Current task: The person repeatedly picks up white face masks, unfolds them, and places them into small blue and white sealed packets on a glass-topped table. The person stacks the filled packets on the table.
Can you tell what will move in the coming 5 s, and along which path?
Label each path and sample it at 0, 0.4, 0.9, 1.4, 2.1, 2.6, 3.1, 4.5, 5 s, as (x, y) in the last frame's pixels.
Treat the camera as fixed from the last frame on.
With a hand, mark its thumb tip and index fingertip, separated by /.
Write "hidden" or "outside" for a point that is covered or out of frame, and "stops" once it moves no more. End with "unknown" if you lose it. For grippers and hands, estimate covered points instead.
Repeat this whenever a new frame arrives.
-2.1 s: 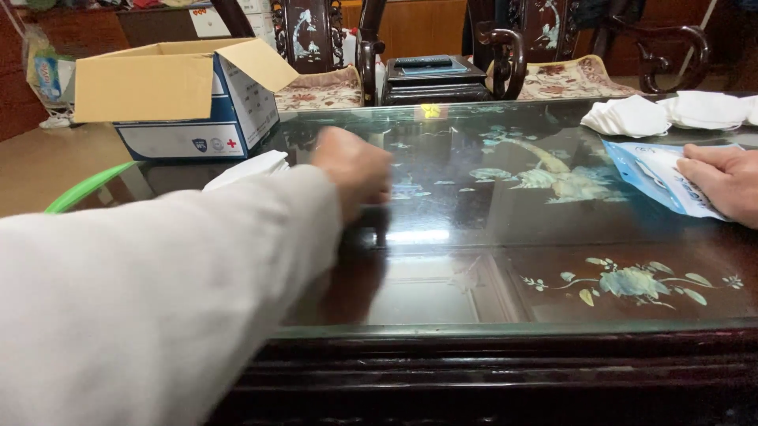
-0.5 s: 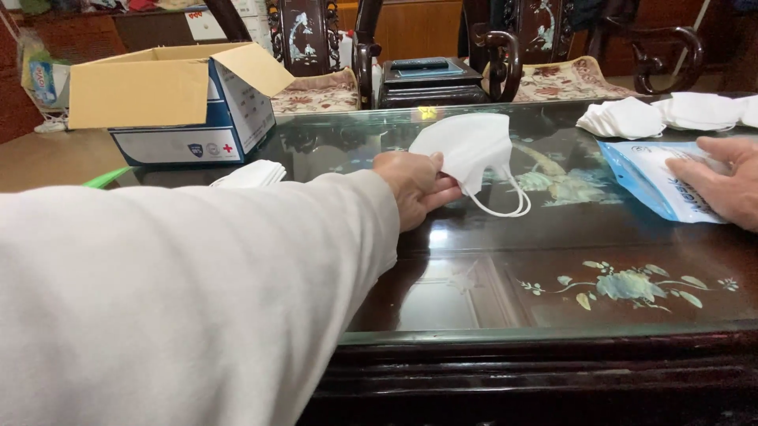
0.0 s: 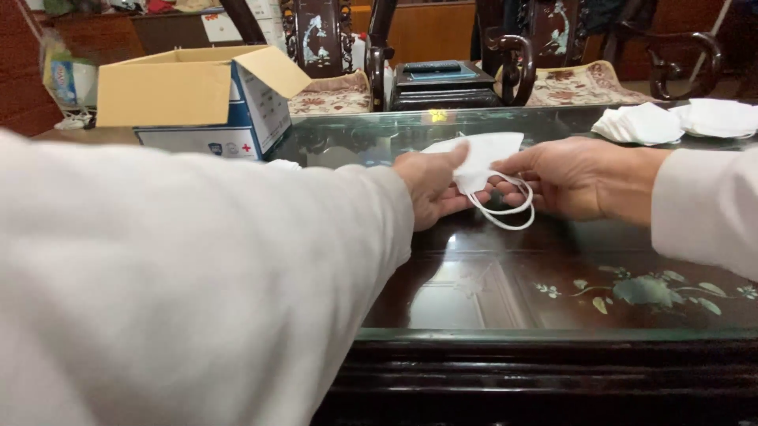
blue and white mask packet: (686, 191) (686, 191) (686, 191) (686, 191) (669, 177) (572, 185) (540, 195) (545, 200) (611, 191)
white face mask: (477, 155) (474, 144) (476, 166) (480, 175) (482, 174) (502, 180) hidden hidden hidden
left hand: (466, 149)/(461, 167) (469, 174)/(477, 178) (436, 149)/(465, 154) (471, 179)/(475, 167) (471, 170)/(470, 166) (482, 188)/(472, 185) (500, 140)/(517, 160) (452, 218)/(461, 217) (391, 183)/(409, 177)
right hand: (491, 168)/(494, 174) (487, 170)/(482, 178) (496, 171)/(492, 172) (602, 129)/(611, 128) (660, 162)/(667, 175) (531, 160)/(530, 190) (524, 161)/(529, 166) (517, 182)/(500, 175) (607, 184)/(626, 209)

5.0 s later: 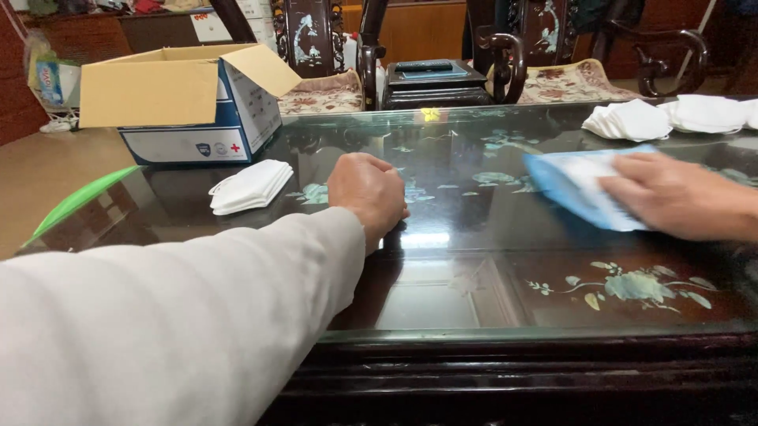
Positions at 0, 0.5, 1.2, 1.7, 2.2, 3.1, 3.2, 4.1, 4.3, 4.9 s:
blue and white mask packet: (602, 187) (676, 182) (678, 182) (678, 182) (678, 182) (678, 182) (678, 182) (678, 182) (678, 182) (636, 165)
white face mask: (251, 182) (251, 182) (260, 181) (320, 94) (467, 153) (463, 143) (464, 139) (463, 173) (464, 173) (477, 174)
left hand: (381, 181)/(399, 175) (385, 180)/(401, 177) (265, 195)/(214, 193) (311, 103)/(297, 106) (438, 159)/(432, 170) (461, 174)/(471, 178) (457, 178)/(472, 178) (454, 169)/(458, 161) (452, 167)/(455, 164) (463, 165)/(461, 164)
right hand: (598, 180)/(616, 204) (684, 170)/(699, 188) (687, 172)/(701, 189) (682, 170)/(709, 190) (683, 168)/(710, 147) (476, 166)/(472, 172) (477, 166)/(474, 171) (532, 139)/(546, 143) (613, 142)/(651, 131) (635, 148)/(644, 166)

